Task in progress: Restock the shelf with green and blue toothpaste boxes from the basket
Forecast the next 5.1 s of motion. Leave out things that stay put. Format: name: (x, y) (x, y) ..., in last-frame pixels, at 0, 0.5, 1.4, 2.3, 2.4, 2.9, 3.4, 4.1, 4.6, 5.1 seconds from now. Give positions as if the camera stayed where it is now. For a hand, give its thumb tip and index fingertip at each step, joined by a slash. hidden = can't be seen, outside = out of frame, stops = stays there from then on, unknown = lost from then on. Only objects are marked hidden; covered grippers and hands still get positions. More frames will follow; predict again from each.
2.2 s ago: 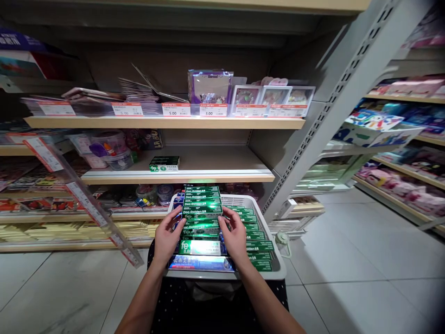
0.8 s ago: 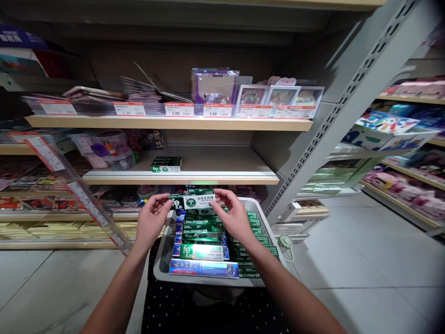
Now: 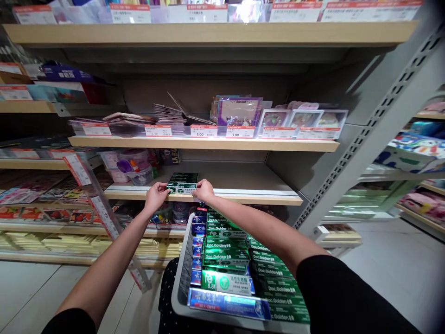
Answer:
green toothpaste box: hidden hidden (227, 224) (226, 234) (227, 234) (227, 233) (227, 232) (185, 191) (182, 187) (184, 186)
left hand: (172, 190)/(167, 186) (173, 186)/(169, 183) (170, 186)/(166, 182) (214, 245)/(207, 226) (215, 245)/(207, 226) (211, 242)/(207, 227) (209, 236)/(205, 227) (174, 191)/(170, 186) (172, 189)/(169, 185) (174, 186)/(170, 183)
right hand: (193, 193)/(197, 187) (194, 189)/(197, 186) (206, 180)/(212, 174) (249, 242)/(250, 230) (249, 243)/(248, 229) (250, 243)/(248, 231) (248, 242)/(249, 234) (199, 196)/(204, 191) (194, 191)/(197, 187) (195, 188)/(198, 184)

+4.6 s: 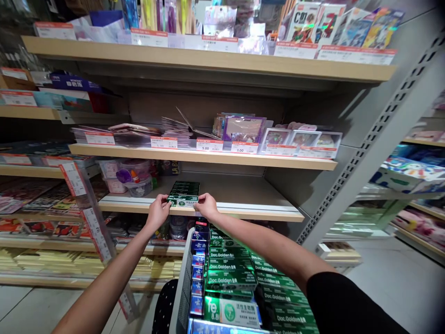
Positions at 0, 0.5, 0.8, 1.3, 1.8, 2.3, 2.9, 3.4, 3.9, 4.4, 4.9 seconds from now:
green toothpaste box: hidden hidden hidden (229, 244) (229, 244) (229, 244) (230, 245) (230, 244) (230, 241) (216, 232) (183, 203)
left hand: (172, 202)/(169, 198) (175, 198)/(171, 195) (175, 197)/(171, 195) (175, 201)/(170, 193) (199, 244)/(193, 233) (213, 253)/(206, 239) (217, 255)/(211, 239) (216, 252)/(211, 237) (215, 248)/(210, 235) (200, 236)/(189, 222) (172, 203)/(168, 198)
right hand: (195, 205)/(198, 200) (196, 202)/(199, 197) (196, 200)/(199, 196) (201, 200)/(206, 196) (263, 234)/(265, 228) (252, 260)/(255, 239) (250, 263)/(254, 240) (253, 257)/(251, 241) (252, 252)/(249, 241) (239, 236)/(239, 229) (196, 206)/(200, 202)

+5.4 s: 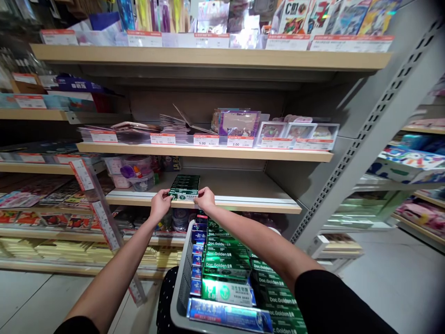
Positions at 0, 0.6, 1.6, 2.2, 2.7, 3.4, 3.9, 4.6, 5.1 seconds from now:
green toothpaste box: hidden hidden (227, 221) (226, 222) (227, 223) (225, 219) (224, 217) (184, 196) (184, 194)
left hand: (172, 196)/(170, 191) (174, 191)/(173, 188) (197, 225)/(195, 221) (209, 233)/(208, 218) (210, 230)/(209, 218) (212, 220)/(209, 214) (211, 219)/(208, 213) (173, 197)/(171, 192) (171, 195)/(171, 190)
right hand: (196, 200)/(199, 194) (197, 195)/(199, 191) (254, 214)/(255, 211) (242, 233)/(241, 218) (243, 230)/(241, 217) (240, 222)/(239, 213) (238, 219)/(239, 212) (196, 199)/(198, 194) (195, 196)/(198, 192)

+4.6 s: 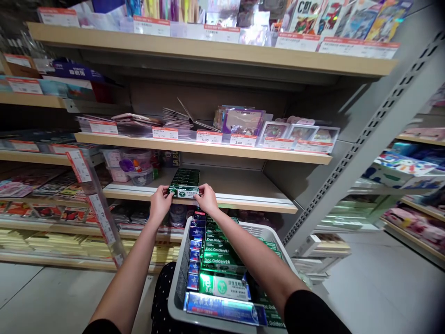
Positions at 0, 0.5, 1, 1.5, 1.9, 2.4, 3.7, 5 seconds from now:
green toothpaste box: hidden hidden hidden (222, 219) (222, 219) (223, 224) (183, 192) (186, 189)
left hand: (173, 193)/(170, 188) (171, 190)/(171, 186) (172, 187)/(173, 184) (176, 192)/(174, 186) (203, 227)/(204, 216) (207, 225)/(209, 218) (173, 193)/(171, 188) (177, 187)/(173, 184)
right hand: (196, 195)/(199, 190) (195, 192)/(198, 188) (196, 190)/(198, 186) (216, 185)/(217, 183) (246, 222)/(240, 216) (242, 226)/(237, 219) (194, 196)/(198, 190) (197, 190)/(200, 186)

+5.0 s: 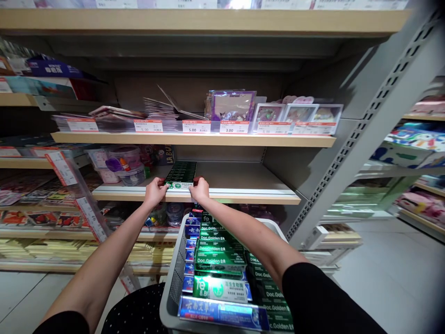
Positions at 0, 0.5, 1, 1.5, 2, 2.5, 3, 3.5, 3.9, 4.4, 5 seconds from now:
green toothpaste box: hidden (219, 269) (219, 269) (223, 271) (220, 265) (221, 265) (219, 270) (189, 201) (179, 186) (180, 184) (182, 182)
left hand: (169, 184)/(165, 181) (165, 194)/(161, 186) (197, 278)/(191, 259) (201, 271)/(195, 252) (198, 267)/(194, 261) (198, 268)/(193, 261) (195, 271)/(191, 263) (176, 203)/(170, 198) (167, 189)/(164, 185) (171, 183)/(167, 182) (172, 182)/(167, 179)
right hand: (191, 186)/(194, 182) (217, 186)/(220, 183) (262, 271)/(262, 256) (249, 276)/(248, 262) (245, 274)/(246, 267) (244, 275)/(246, 266) (246, 279)/(248, 267) (204, 204)/(209, 199) (192, 191)/(194, 188) (193, 185)/(194, 184) (194, 186)/(196, 183)

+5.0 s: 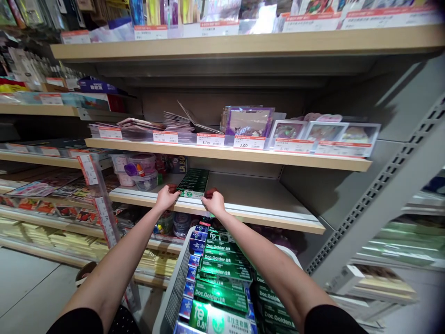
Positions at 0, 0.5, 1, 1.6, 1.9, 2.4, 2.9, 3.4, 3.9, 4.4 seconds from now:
green toothpaste box: hidden (224, 287) (224, 287) (226, 285) (226, 285) (227, 287) (220, 290) (192, 212) (189, 197) (192, 191)
left hand: (181, 192)/(177, 188) (176, 220)/(174, 214) (192, 282)/(192, 266) (198, 293)/(199, 267) (199, 295)/(200, 269) (199, 289)/(199, 271) (194, 286)/(193, 266) (178, 212)/(175, 206) (179, 195)/(177, 192) (182, 190)/(181, 187)
right hand: (203, 198)/(205, 195) (230, 222)/(234, 215) (259, 289)/(261, 277) (252, 297)/(251, 277) (252, 297)/(252, 278) (251, 297)/(251, 281) (244, 302)/(247, 283) (207, 216)/(211, 210) (202, 200)/(204, 194) (203, 194)/(205, 189)

